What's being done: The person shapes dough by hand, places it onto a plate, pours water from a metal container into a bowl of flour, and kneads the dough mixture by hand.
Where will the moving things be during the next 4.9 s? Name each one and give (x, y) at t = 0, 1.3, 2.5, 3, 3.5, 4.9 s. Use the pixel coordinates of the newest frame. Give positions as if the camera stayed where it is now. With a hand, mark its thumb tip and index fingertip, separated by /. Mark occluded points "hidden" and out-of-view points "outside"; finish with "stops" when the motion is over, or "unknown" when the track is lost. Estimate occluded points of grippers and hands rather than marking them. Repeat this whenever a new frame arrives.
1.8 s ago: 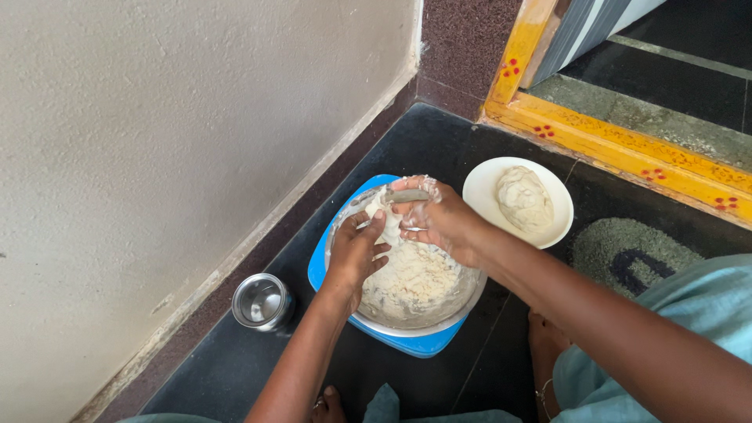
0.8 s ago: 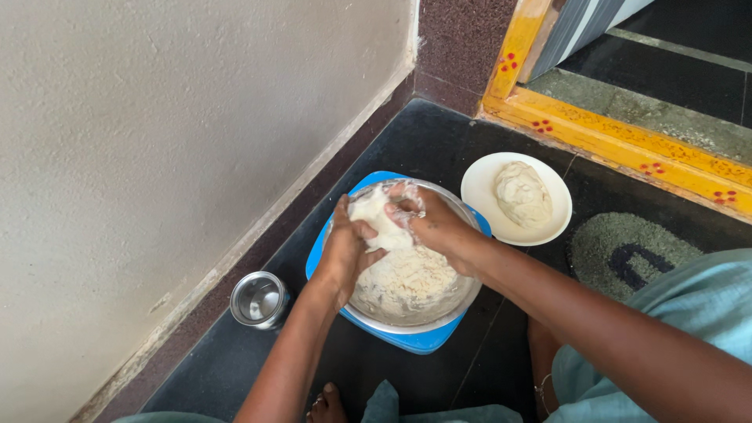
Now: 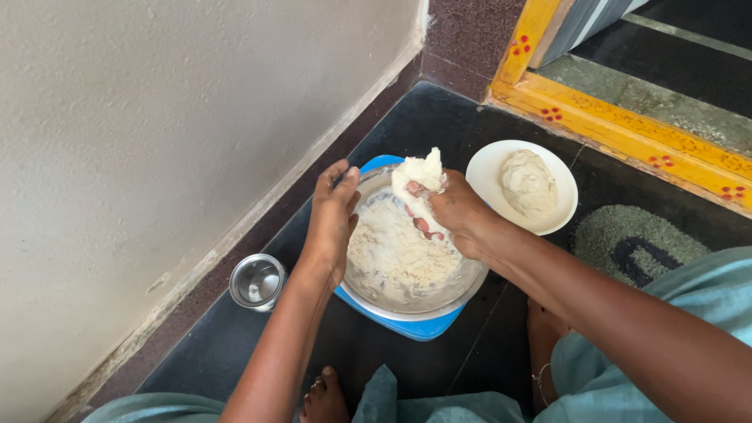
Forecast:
soft white dough lump: (419, 183) (387, 202) (391, 206) (383, 214) (405, 203) (392, 209)
left hand: (354, 172)/(346, 163) (372, 195)/(366, 191) (397, 218)/(383, 179) (379, 218)/(379, 181) (425, 247)/(396, 179) (376, 214)/(369, 163)
right hand: (405, 181)/(404, 195) (392, 223)/(386, 166) (415, 155)/(390, 152) (385, 200)/(370, 169) (397, 194)/(395, 185) (403, 166)/(375, 181)

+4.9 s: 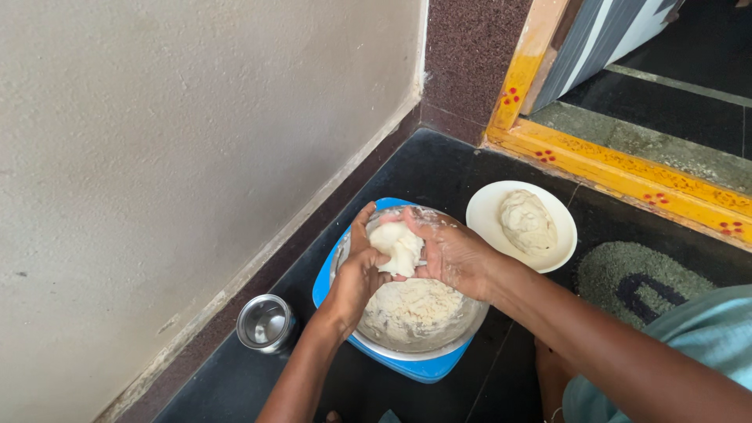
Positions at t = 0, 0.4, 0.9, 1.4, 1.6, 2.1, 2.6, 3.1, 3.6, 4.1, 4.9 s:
soft white dough lump: (397, 247) (406, 252) (401, 248) (418, 239) (422, 239) (431, 224) (409, 268) (379, 281) (384, 277) (406, 277) (415, 231)
left hand: (383, 252)/(375, 204) (390, 234)/(377, 209) (407, 238)/(380, 213) (406, 240)/(379, 208) (378, 241)/(369, 216) (348, 247)/(335, 225) (340, 269)/(319, 247) (336, 278)/(328, 256) (335, 278)/(330, 259) (336, 280)/(328, 260) (342, 260)/(320, 230)
right hand: (406, 208)/(380, 221) (407, 264)/(384, 235) (406, 244)/(396, 200) (407, 247)/(409, 213) (421, 235)/(413, 224) (430, 216)/(422, 200) (429, 252)/(417, 242) (377, 320)/(359, 266) (368, 303)/(370, 257) (393, 291)/(395, 261) (426, 236)/(415, 216)

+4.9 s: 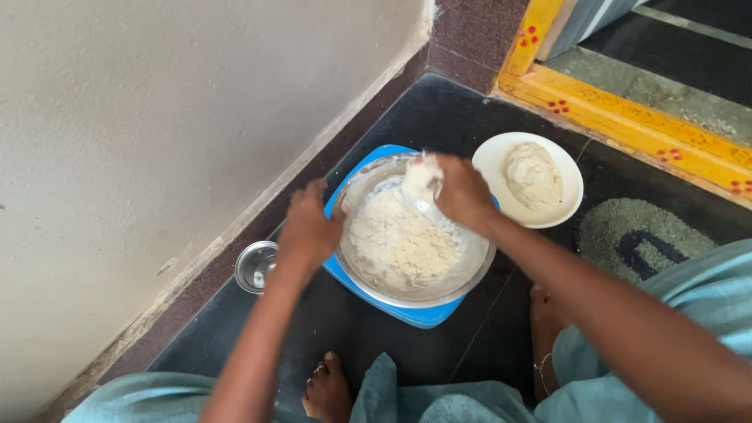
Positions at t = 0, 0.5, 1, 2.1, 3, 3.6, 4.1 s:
soft white dough lump: (421, 180) (433, 180) (428, 232) (425, 227) (418, 232) (424, 208) (416, 228)
left hand: (345, 207)/(321, 175) (346, 224)/(316, 185) (354, 254)/(331, 202) stops
right hand: (432, 185)/(422, 164) (441, 179)/(430, 164) (447, 213)/(433, 199) (440, 223)/(419, 206) (413, 236)/(412, 199) (433, 210)/(426, 179) (425, 215)/(443, 205)

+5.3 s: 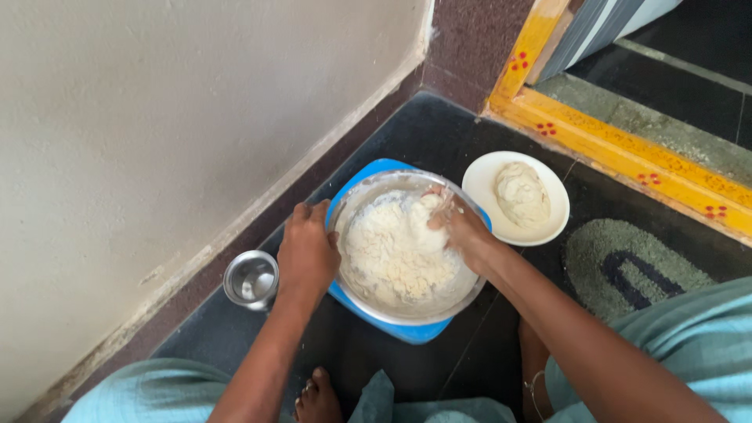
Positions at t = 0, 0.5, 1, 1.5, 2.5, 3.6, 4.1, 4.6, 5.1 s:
soft white dough lump: (427, 222) (388, 220) (399, 222) (400, 231) (417, 230) (385, 231) (419, 218) (406, 167) (398, 200)
left hand: (335, 240)/(327, 200) (396, 221)/(378, 200) (411, 239)/(385, 203) (396, 242)/(387, 209) (405, 218)/(383, 180) (372, 229)/(384, 210) (396, 205)/(404, 205) (415, 183)/(401, 148) (386, 221)/(380, 156)
right hand: (432, 225)/(424, 201) (410, 211)/(388, 195) (419, 215)/(414, 208) (399, 230)/(408, 211) (421, 233)/(421, 211) (399, 227)/(398, 187) (427, 209)/(417, 195) (434, 117)/(408, 94) (398, 189)/(386, 156)

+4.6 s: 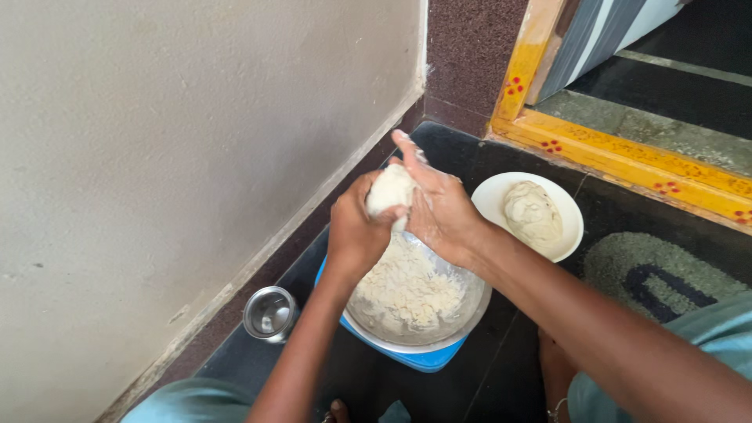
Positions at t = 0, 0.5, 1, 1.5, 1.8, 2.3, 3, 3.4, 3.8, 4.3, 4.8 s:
soft white dough lump: (391, 195) (388, 226) (402, 233) (399, 217) (382, 227) (413, 221) (377, 226) (390, 241) (425, 220) (384, 231) (391, 238)
left hand: (402, 209)/(388, 177) (380, 246)/(369, 186) (408, 251)/(362, 201) (395, 221)/(370, 202) (385, 230)/(386, 211) (422, 257)/(401, 205) (366, 235)/(376, 209) (370, 232)/(345, 200) (404, 237)/(375, 208) (373, 220)/(384, 221) (392, 230)/(396, 218)
right hand: (410, 149)/(389, 128) (386, 216)/(376, 185) (401, 245)/(391, 227) (414, 223)/(396, 174) (398, 214)/(378, 185) (406, 213)/(393, 196) (404, 198)/(366, 192) (382, 260)/(368, 214) (433, 225)/(408, 205) (408, 208)/(391, 185) (389, 220)/(378, 200)

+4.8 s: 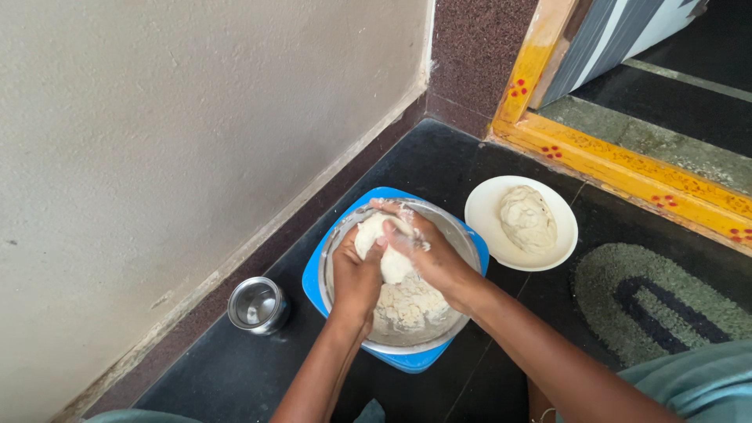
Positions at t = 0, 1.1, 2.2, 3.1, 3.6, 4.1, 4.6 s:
soft white dough lump: (384, 244) (408, 221) (409, 273) (410, 261) (401, 215) (369, 237) (337, 211)
left hand: (386, 236)/(391, 224) (367, 218)/(371, 209) (375, 227)/(412, 210) (351, 218)/(384, 205) (364, 221)/(375, 214) (377, 226)/(381, 221) (338, 199)/(341, 192)
right hand: (383, 227)/(373, 205) (408, 210)/(403, 204) (405, 218)/(402, 175) (402, 207)/(389, 229) (418, 186)/(398, 189) (411, 190)/(393, 201) (611, 194)/(600, 194)

